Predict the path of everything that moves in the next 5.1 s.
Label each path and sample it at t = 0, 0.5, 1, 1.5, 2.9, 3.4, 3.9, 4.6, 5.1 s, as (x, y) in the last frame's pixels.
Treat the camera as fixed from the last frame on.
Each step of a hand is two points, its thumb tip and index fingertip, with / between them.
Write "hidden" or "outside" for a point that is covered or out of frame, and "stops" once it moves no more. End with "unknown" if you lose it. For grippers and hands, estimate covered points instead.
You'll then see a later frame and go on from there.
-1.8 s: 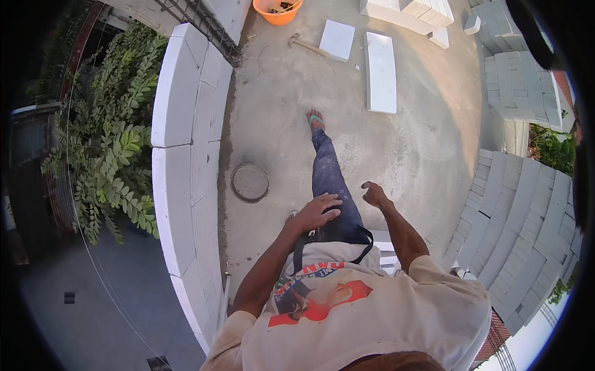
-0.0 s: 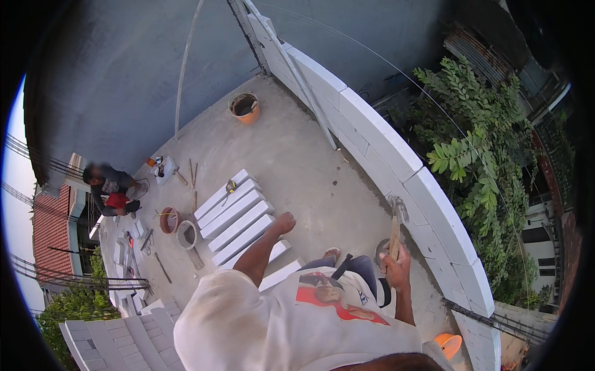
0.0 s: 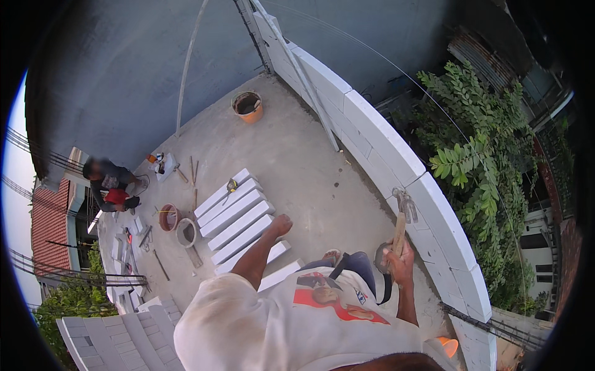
claw hammer with wooden handle: (401, 225) (358, 124) outside (335, 5) (277, 21) (278, 21) (278, 19) (264, 3) (263, 3)
left hand: (292, 224)/(290, 225) (282, 200)/(283, 202) (259, 191)/(258, 190) (233, 101)/(232, 104) (271, 25)/(277, 22) stops
right hand: (386, 250)/(390, 242) (356, 140)/(358, 142) outside outside (279, 28)/(281, 29) (279, 28)/(282, 29) (279, 27)/(282, 26) (270, 14)/(269, 11) (271, 15)/(267, 10)

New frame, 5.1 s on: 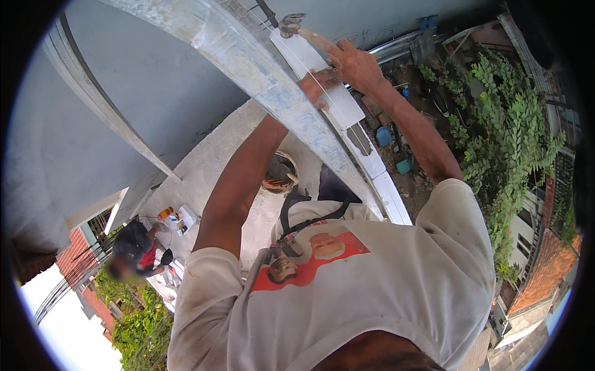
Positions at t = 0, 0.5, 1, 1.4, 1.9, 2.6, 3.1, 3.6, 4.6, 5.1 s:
claw hammer with wooden handle: (321, 44) (320, 45) (358, 69) (366, 104) (449, 133) (316, 232) (318, 169) (320, 146) (298, 197) (276, 248)
left hand: (325, 105)/(340, 82) (323, 105)/(341, 82) (308, 90)/(309, 66) (308, 87)/(308, 65) (307, 88)/(302, 68) (273, 207)/(271, 195) (319, 105)/(343, 80) (314, 99)/(344, 83) (291, 188)/(288, 192) (277, 236)/(280, 238)
right hand: (331, 59)/(319, 38) (331, 67)/(319, 41) (370, 93)/(359, 67) (377, 126)/(365, 105) (439, 157)/(453, 126) (310, 235)/(314, 237) (313, 179)/(323, 172) (317, 163)/(325, 147) (292, 210)/(300, 200) (294, 189)/(300, 180)

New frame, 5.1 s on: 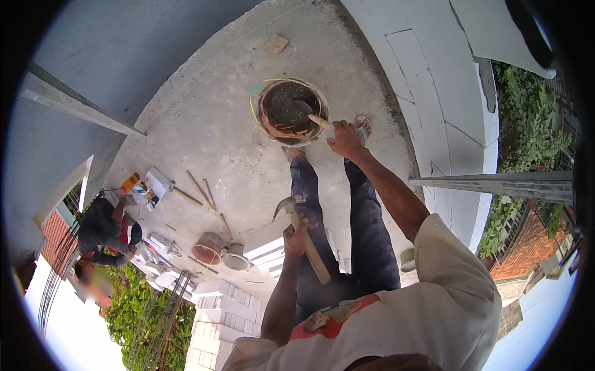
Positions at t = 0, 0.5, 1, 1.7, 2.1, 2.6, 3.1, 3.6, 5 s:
claw hammer with wooden handle: (303, 236) (301, 228) (305, 224) (300, 209) (272, 186) (279, 260) (321, 245) (303, 260) (328, 252)
mason's trowel with wooden handle: (308, 115) (308, 118) (347, 146) (448, 127) (498, 280) (470, 216) (469, 147) (452, 166) (434, 84)
left hand: (304, 219)/(306, 218) (304, 217)/(300, 219) (307, 211)/(300, 215) (304, 195)/(298, 199) (281, 167)/(279, 170) (296, 258)/(282, 257) (338, 235)/(325, 237) (319, 251)/(307, 252) (341, 247)/(334, 249)
right hand: (329, 142)/(337, 128) (315, 129)/(324, 121) (354, 163)/(353, 165) (436, 150)/(432, 153) (482, 288)/(487, 284) (469, 219)/(469, 216) (469, 167)/(468, 159) (451, 176)/(449, 170) (434, 97)/(430, 92)

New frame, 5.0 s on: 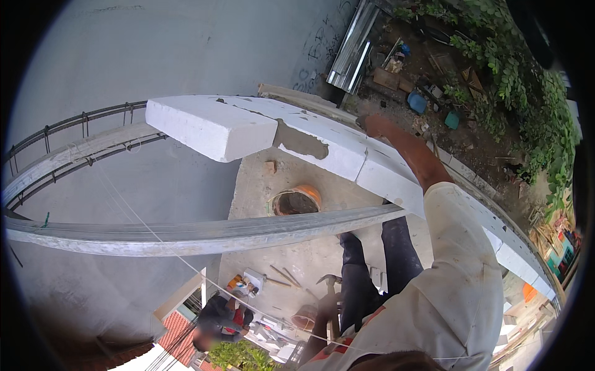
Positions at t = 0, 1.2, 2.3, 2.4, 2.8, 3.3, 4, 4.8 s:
claw hammer with wooden handle: (332, 300) (335, 298) (329, 293) (329, 292) (337, 291) (370, 286) (402, 298) (414, 306)
mason's trowel with wooden handle: (363, 122) (294, 101) (351, 110) (338, 102) (369, 125) (523, 213) (521, 217) (506, 224)
left hand: (340, 294)/(342, 297) (342, 292)/(344, 294) (337, 285)/(339, 288) (336, 284)/(337, 288) (345, 282)/(345, 286) (379, 284)/(373, 282) (410, 297)/(404, 299) (423, 290)/(418, 293)
right hand: (371, 133)/(370, 129) (302, 104)/(304, 100) (374, 131)/(369, 113) (359, 120)/(355, 103) (394, 144)/(391, 128) (522, 225)/(525, 227) (527, 224)/(526, 221) (512, 236)/(512, 227)

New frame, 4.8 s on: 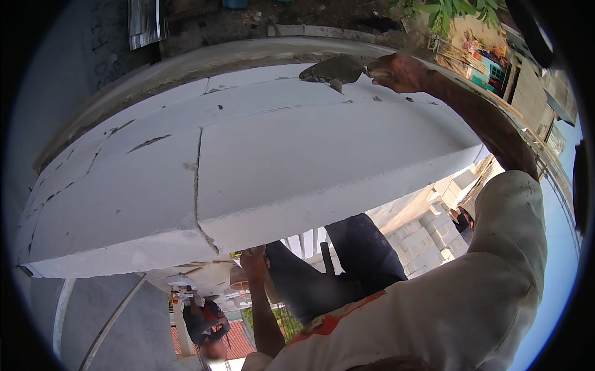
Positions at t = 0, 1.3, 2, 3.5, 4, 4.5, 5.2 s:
claw hammer with wooden handle: (262, 272) (262, 271) (258, 261) (254, 252) (252, 255) (258, 279) (246, 281)
mason's trowel with wooden handle: (351, 70) (417, 79) (158, 96) (58, 166) (31, 182) (456, 83) (488, 105)
left hand: (263, 244)/(261, 248) (261, 241)/(259, 246) (261, 241)/(261, 247) (261, 242)/(263, 247) (258, 243)/(260, 248) (252, 242)/(251, 245) (243, 228)/(242, 229)
right hand: (377, 86)/(371, 70) (426, 84)/(428, 81) (182, 93)/(186, 85) (64, 160)/(65, 153) (42, 176)/(42, 161) (472, 96)/(465, 87) (495, 117)/(492, 112)

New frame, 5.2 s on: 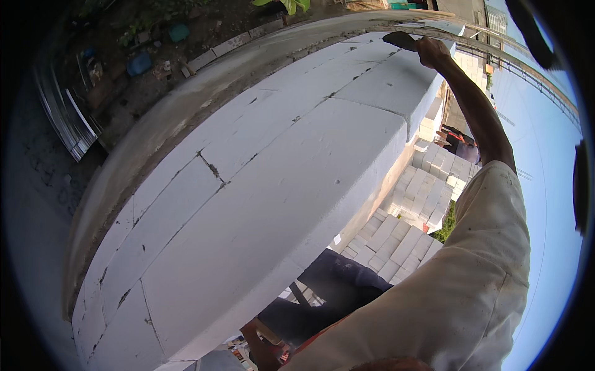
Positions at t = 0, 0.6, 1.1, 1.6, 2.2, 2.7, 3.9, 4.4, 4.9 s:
claw hammer with wooden handle: (263, 331) hidden hidden hidden (266, 319) (250, 314) (250, 321) (252, 301) (248, 324)
mason's trowel with wooden handle: (409, 44) (382, 47) (367, 42) (269, 91) (113, 291) hidden (154, 279) (176, 277) (180, 296)
left hand: (238, 292)/(238, 292) (236, 281)/(236, 283) (240, 276)/(242, 278) (249, 282)/(251, 285) (260, 298)/(264, 299) (258, 308)/(260, 305) (253, 302)/(255, 302) (254, 282)/(254, 285) (179, 332)/(181, 322)
right hand: (423, 53)/(418, 48) (398, 55)/(391, 52) (377, 50)/(377, 49) (297, 95)/(286, 87) (125, 299)/(121, 279) unknown

